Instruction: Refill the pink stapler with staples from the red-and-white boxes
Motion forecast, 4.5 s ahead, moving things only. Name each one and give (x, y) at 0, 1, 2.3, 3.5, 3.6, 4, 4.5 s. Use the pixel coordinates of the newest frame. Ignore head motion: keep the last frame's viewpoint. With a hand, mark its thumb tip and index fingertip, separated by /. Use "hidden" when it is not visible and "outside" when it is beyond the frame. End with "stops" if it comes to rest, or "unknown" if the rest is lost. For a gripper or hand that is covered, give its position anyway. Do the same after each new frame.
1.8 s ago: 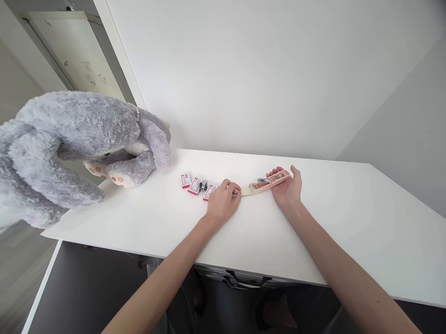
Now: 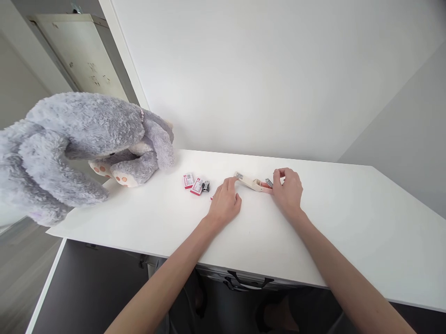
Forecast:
pink stapler: (261, 186) (289, 193) stops
red-and-white staple box: (213, 198) (240, 187) (242, 181) (251, 178) (249, 179) (250, 180) (253, 178)
left hand: (234, 195)/(239, 179) (245, 189)/(242, 178) (237, 191)/(237, 182) (249, 191)/(242, 177) (251, 192)/(243, 178) (249, 190)/(244, 177) (248, 190)/(242, 172)
right hand: (278, 173)/(275, 177) (249, 184)/(244, 185) (254, 183)/(248, 183) (260, 173)/(259, 171) (259, 174)/(257, 172) (261, 173)/(259, 171) (263, 172)/(261, 171)

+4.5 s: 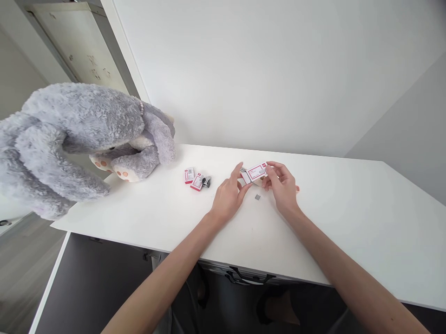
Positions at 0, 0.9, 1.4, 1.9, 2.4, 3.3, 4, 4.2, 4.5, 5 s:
pink stapler: (297, 188) (297, 188) (297, 188) (297, 188) (297, 188) (297, 188) (274, 182) (272, 178) (272, 177) (275, 176)
red-and-white staple box: (256, 173) (256, 173) (255, 175) (243, 172) (216, 186) (213, 182) stops
strip of staples: (258, 197) (258, 197) (258, 197) (258, 197) (258, 197) (258, 197) (266, 196) (266, 195) (265, 192) (267, 189)
left hand: (250, 185)/(244, 166) (248, 180)/(240, 173) (251, 182)/(242, 173) (242, 176)/(237, 170) (242, 189)/(249, 185) (240, 190)/(246, 179) (254, 183)/(258, 173) (253, 183)/(257, 175) stops
right hand: (267, 167)/(265, 165) (266, 168)/(265, 168) (265, 168)/(262, 169) (258, 172)/(254, 171) (255, 179)/(251, 179) (261, 188)/(257, 188) (260, 197)/(260, 197) (261, 196)/(261, 200) (263, 194)/(262, 198) (270, 186)/(266, 191)

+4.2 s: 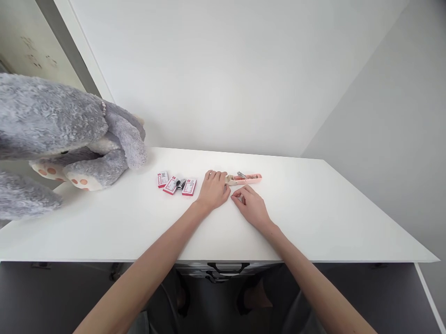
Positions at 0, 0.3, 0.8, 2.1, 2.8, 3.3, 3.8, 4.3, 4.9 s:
pink stapler: (239, 179) (239, 178) (242, 176) (258, 162) (247, 199) (226, 219) (213, 217) (217, 220) (194, 220)
strip of staples: (238, 195) (236, 192) (237, 189) hidden (244, 198) (233, 222) (229, 224) (230, 229) hidden
left hand: (226, 185)/(229, 177) (225, 186)/(228, 180) (226, 186)/(229, 180) (229, 186)/(229, 181) (215, 219)/(218, 211) (204, 234)/(207, 222) (204, 234)/(207, 223) (203, 239)/(204, 213) (207, 242)/(206, 214)
right hand: (234, 197)/(234, 200) (235, 194)/(235, 198) (240, 186)/(238, 191) (238, 187)/(235, 184) (246, 202)/(244, 203) (239, 221)/(235, 225) (234, 228)/(228, 226) (255, 231)/(251, 223) (215, 234)/(213, 222)

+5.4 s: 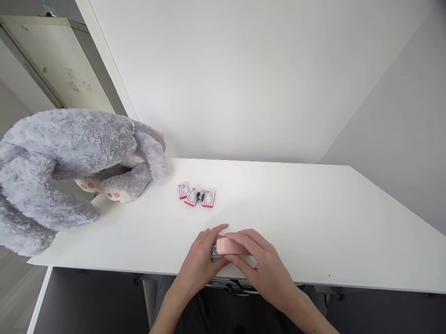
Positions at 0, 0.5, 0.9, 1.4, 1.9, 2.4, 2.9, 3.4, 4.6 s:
pink stapler: (229, 247) (230, 241) (217, 226) (216, 226) (251, 230) (264, 230) (270, 225) (270, 227) (259, 218)
red-and-white staple box: (208, 198) (208, 198) (208, 198) (208, 198) (208, 198) (208, 198) (211, 195) (238, 207) (254, 220)
left hand: (228, 254)/(229, 226) (228, 249)/(224, 224) (217, 235)/(211, 223) (201, 238)/(195, 223) (232, 235)/(231, 222) (235, 232)/(236, 219) (228, 222)/(223, 206) (238, 234)/(237, 212) (241, 242)/(248, 223)
right hand: (232, 254)/(224, 239) (249, 250)/(243, 226) (279, 236)/(271, 228) (280, 234)/(273, 231) (277, 234)/(272, 227) (274, 238)/(271, 233) (277, 236)/(277, 230) (274, 242)/(274, 227) (267, 237)/(263, 226)

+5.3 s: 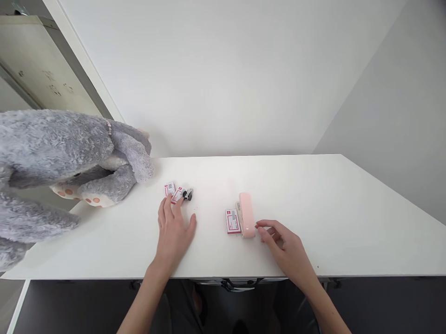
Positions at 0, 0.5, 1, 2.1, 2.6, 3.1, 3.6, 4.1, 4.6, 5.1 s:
red-and-white staple box: (178, 195) (178, 205) (181, 212) (241, 217) (239, 217) (238, 219) (244, 228) stops
red-and-white staple box: (170, 189) (170, 189) (170, 189) (170, 189) (170, 189) (170, 189) (170, 189) (171, 191) (207, 242) (208, 245)
left hand: (194, 215)/(186, 199) (190, 226)/(182, 212) (179, 224)/(174, 214) (234, 242)/(242, 218) (233, 242)/(240, 218) (230, 241)/(232, 221) (207, 229)/(201, 210) (181, 214)/(175, 196) (202, 262)/(207, 236) (214, 260)/(219, 228)

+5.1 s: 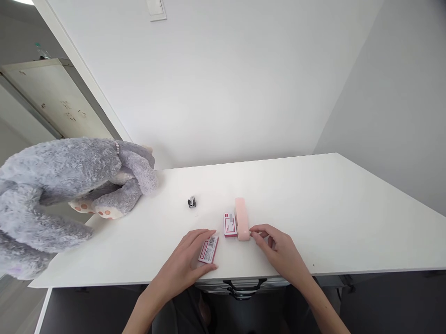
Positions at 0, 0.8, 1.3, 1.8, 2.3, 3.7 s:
pink stapler: (242, 219) (242, 219) (242, 219) (242, 219) (242, 219) (313, 199)
red-and-white staple box: (208, 249) (230, 222) (230, 224) (230, 224) (230, 224) hidden
black binder clips: (192, 202) (192, 202) (204, 204) (231, 207) (229, 208) (293, 196)
left hand: (213, 262)/(216, 232) (232, 233)/(226, 204) (202, 215)/(204, 198) (215, 221)/(225, 193) (201, 217)/(207, 201) (201, 216)/(207, 207)
right hand: (255, 232)/(250, 234) (255, 231)/(250, 232) (255, 231)/(250, 233) (255, 231)/(250, 232) (253, 220)/(249, 217) (283, 211)/(272, 206)

